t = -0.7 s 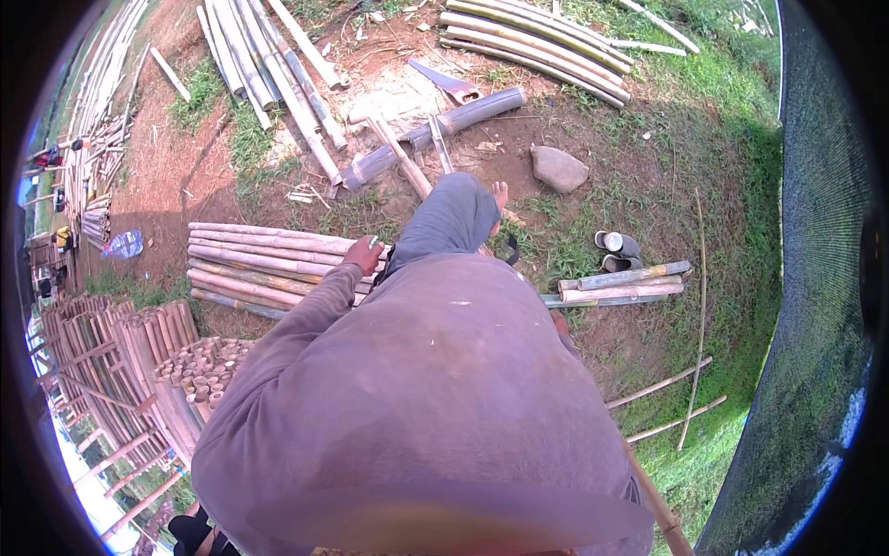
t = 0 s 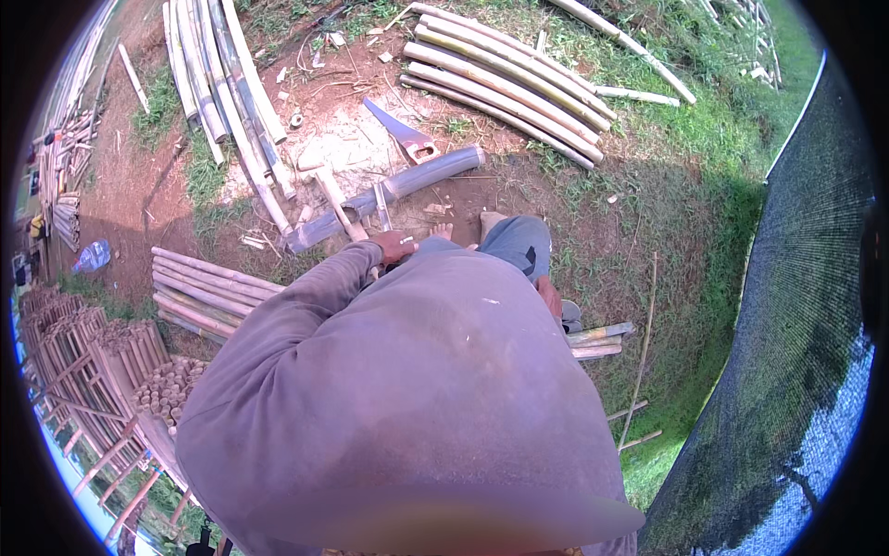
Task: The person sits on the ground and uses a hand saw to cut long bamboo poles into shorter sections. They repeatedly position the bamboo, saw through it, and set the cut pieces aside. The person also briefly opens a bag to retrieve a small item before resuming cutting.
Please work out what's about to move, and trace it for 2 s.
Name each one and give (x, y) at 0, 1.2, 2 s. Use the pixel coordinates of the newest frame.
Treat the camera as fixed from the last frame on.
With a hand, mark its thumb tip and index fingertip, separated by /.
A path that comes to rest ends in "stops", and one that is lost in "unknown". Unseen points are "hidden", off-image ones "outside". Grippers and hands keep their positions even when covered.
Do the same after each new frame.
left hand: (416, 250)/(403, 251) (403, 232)/(408, 243) (361, 210)/(349, 213)
right hand: (523, 286)/(534, 289) (511, 120)/(519, 121) (463, 157)/(454, 142)

